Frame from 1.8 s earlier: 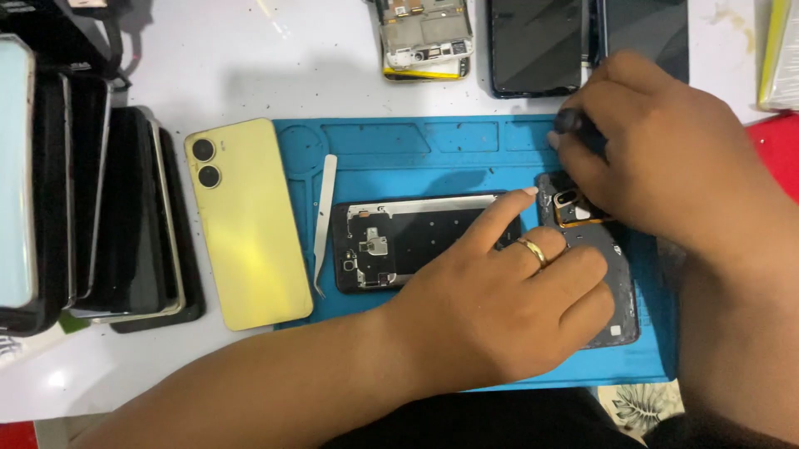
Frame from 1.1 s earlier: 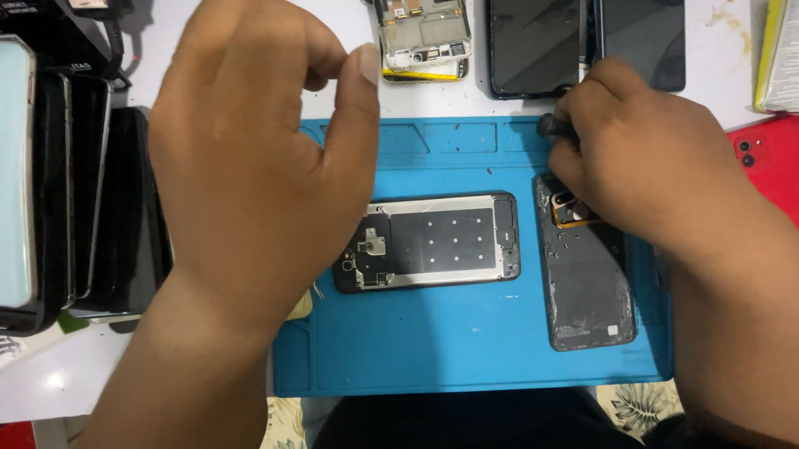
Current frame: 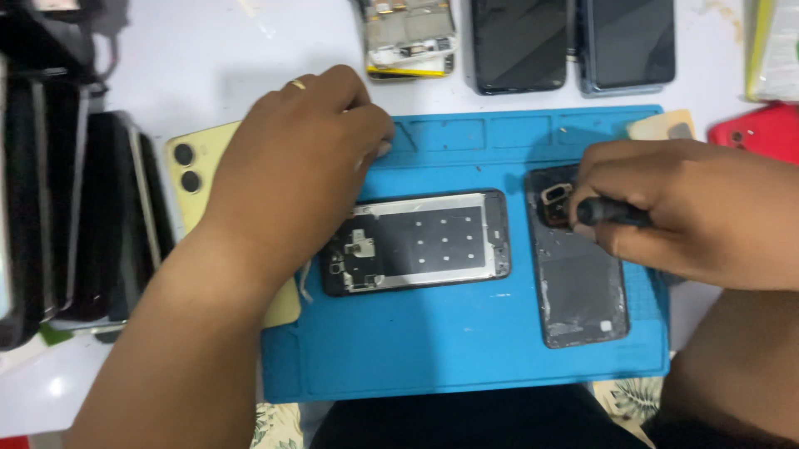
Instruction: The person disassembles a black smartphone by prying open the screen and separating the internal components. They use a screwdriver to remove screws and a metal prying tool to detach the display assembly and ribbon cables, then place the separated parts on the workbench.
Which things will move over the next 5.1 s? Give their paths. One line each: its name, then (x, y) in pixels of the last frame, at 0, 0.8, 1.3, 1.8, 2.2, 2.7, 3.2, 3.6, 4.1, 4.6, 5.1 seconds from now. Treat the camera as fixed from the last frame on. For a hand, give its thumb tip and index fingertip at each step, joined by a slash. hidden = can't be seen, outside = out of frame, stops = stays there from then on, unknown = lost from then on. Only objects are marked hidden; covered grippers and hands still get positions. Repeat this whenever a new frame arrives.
black smartphone (display assembly): (416, 242) (416, 242) (416, 242) (435, 237) (447, 234) (362, 100) (372, 129) (469, 168) (535, 181) (533, 191) (490, 182)
black and yellow screwdriver: (612, 213) (675, 94) (636, 114) (624, 117) (636, 106) (571, 126) (538, 128) (576, 117) stops
left hand: (361, 140)/(369, 142) (563, 246)/(541, 292) (531, 246)/(543, 238) (401, 309)/(386, 218) (414, 286)/(402, 228) (366, 105)/(348, 69) (372, 147)/(402, 100) (441, 226)/(495, 158) (362, 105)/(420, 124) (365, 113)/(410, 85) (476, 158)/(488, 119)
right hand: (598, 229)/(580, 225) (659, 107)/(702, 128) (618, 130)/(632, 126) (630, 132)/(623, 114) (614, 121)/(633, 102) (587, 136)/(565, 95) (556, 146)/(538, 95) (525, 206)/(523, 151) (565, 169)/(579, 124) (561, 162)/(562, 130) (541, 260)/(564, 251)

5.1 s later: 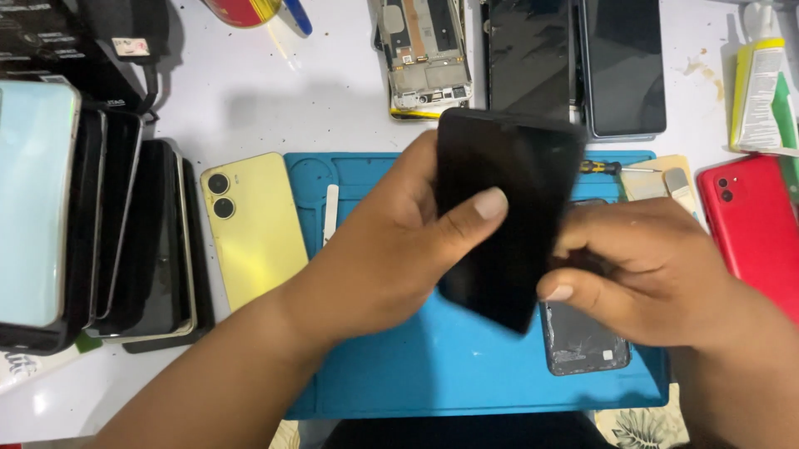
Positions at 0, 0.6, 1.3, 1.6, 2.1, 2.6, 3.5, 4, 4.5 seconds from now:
black smartphone (display assembly): (506, 215) (481, 249) (520, 201) (464, 131) (473, 160) (478, 162) (470, 145) (458, 146) (460, 145)
left hand: (496, 195)/(503, 161) (501, 198)/(503, 199) (423, 145)/(477, 138) (437, 141)/(440, 84) (475, 176)/(457, 110) (482, 181)/(466, 124) (479, 184)/(448, 118) (466, 172)/(438, 109) (469, 169)/(438, 111)
right hand: (547, 286)/(568, 278) (590, 177)/(579, 159) (618, 164)/(604, 112) (563, 230)/(539, 175) (538, 263)/(518, 206) (522, 265)/(516, 222) (534, 231)/(525, 190) (541, 226)/(525, 193) (550, 218)/(520, 208)

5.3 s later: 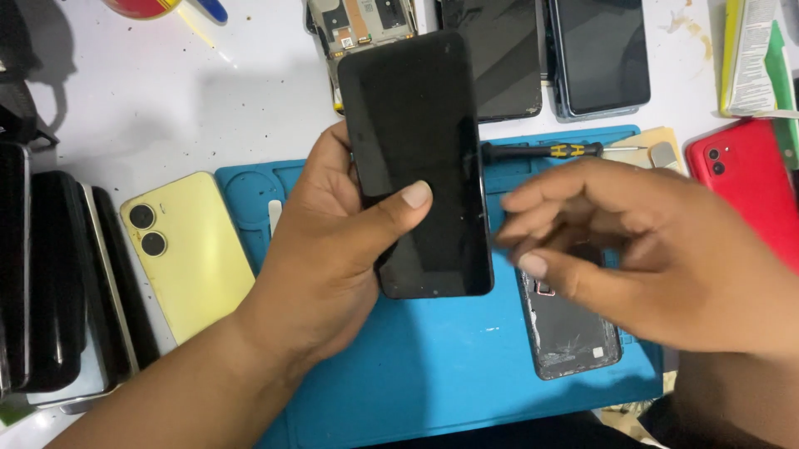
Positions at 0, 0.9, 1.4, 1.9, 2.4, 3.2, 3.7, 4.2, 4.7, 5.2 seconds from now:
black smartphone (display assembly): (417, 165) (420, 167) (421, 172) (432, 182) (451, 213) (473, 247) (422, 122) (415, 150) (406, 180) (438, 212)
left hand: (423, 192)/(401, 126) (428, 201)/(403, 125) (426, 195)/(409, 118) (438, 203)/(424, 134) (457, 225)/(445, 156) (463, 256)/(483, 180) (353, 141)/(324, 97) (331, 120)/(352, 117) (389, 156)/(376, 107) (455, 202)/(440, 119)
right hand: (531, 266)/(506, 208) (492, 266)/(479, 222) (493, 261)/(477, 226) (501, 242)/(489, 237) (505, 218)/(501, 127) (563, 173)/(541, 130) (534, 186)/(538, 78) (528, 202)/(519, 152) (503, 288)/(460, 239) (498, 289)/(497, 304)

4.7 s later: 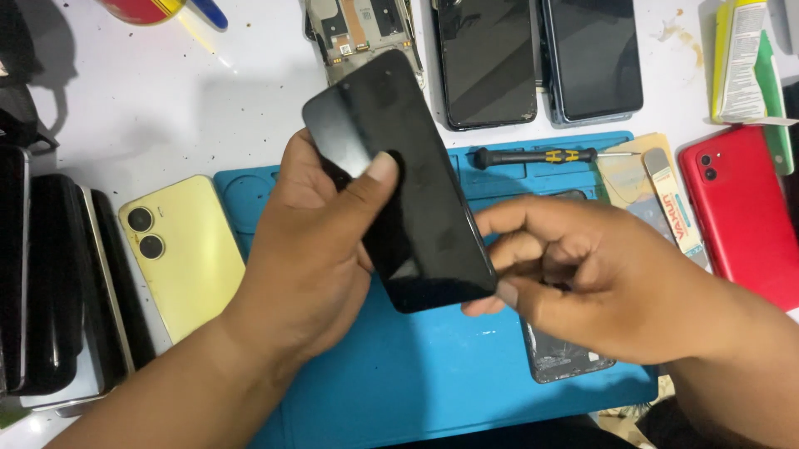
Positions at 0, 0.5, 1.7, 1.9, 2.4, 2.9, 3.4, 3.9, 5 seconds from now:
black smartphone (display assembly): (402, 185) (433, 216) (460, 270) (461, 277) (464, 149) (440, 192) (437, 199) (441, 215) (443, 212)
left hand: (385, 160)/(373, 112) (450, 206)/(436, 125) (505, 315)/(440, 118) (505, 315)/(454, 125) (305, 125)/(373, 116) (346, 149)/(354, 118) (350, 154)/(354, 122) (355, 154)/(357, 128) (323, 150)/(363, 105)
right hand: (498, 291)/(455, 242) (493, 293)/(492, 307) (539, 204)/(511, 183) (552, 224)/(512, 185) (595, 168)/(587, 102) (580, 209)/(558, 137) (569, 212)/(558, 127) (574, 192)/(551, 152) (594, 192)/(537, 161)

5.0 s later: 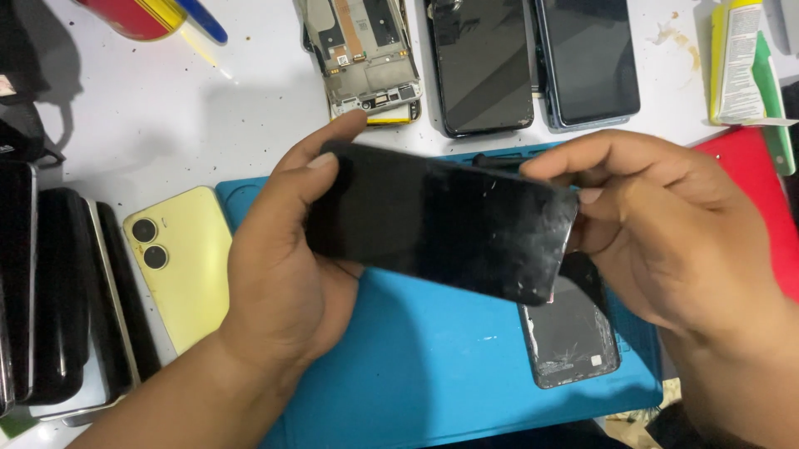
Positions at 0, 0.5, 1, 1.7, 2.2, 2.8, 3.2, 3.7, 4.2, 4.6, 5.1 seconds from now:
black smartphone (display assembly): (439, 222) (448, 163) (468, 176) (472, 176) (477, 172) (468, 185) (468, 184) (468, 189) (469, 182) (459, 189) (469, 194)
black phone midframe with metal plate: hidden hidden hidden (423, 222) (425, 222) (426, 236) (430, 234) (428, 241) (431, 234) (436, 240) (443, 243)
left hand: (319, 164)/(359, 118) (304, 146)/(375, 121) (339, 158)/(397, 141) (340, 146)/(399, 133) (392, 224)/(394, 147) (407, 216)/(389, 165) (399, 207)/(391, 160) (397, 235)/(392, 163) (422, 214)/(398, 157) (417, 220)/(389, 166) (427, 222)/(400, 176)
right hand: (591, 200)/(533, 169) (483, 263)/(531, 123) (498, 257)/(536, 126) (508, 246)/(516, 140) (512, 243)/(517, 139) (499, 259)/(509, 142) (497, 253)/(510, 145) (500, 262)/(512, 145) (504, 252)/(518, 143) (492, 261)/(492, 147) (495, 248)/(503, 196)

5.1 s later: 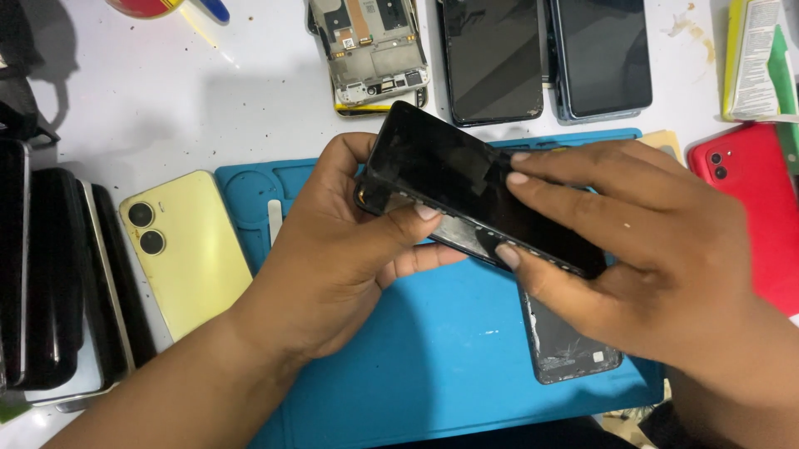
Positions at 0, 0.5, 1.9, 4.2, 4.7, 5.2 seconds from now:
black smartphone (display assembly): (481, 185) (534, 147) (595, 113) hidden hidden (715, 124)
black phone midframe with metal plate: (452, 234) (455, 208) (416, 244) (605, 297) (587, 298) (567, 299)
left hand: (437, 212)/(409, 165) (422, 194)/(401, 160) (389, 182)/(387, 143) (551, 437)/(573, 312) (532, 394)/(558, 315) (504, 392)/(559, 336)
right hand: (505, 241)/(515, 187) (571, 188)/(563, 163) (677, 124)/(671, 129) unknown

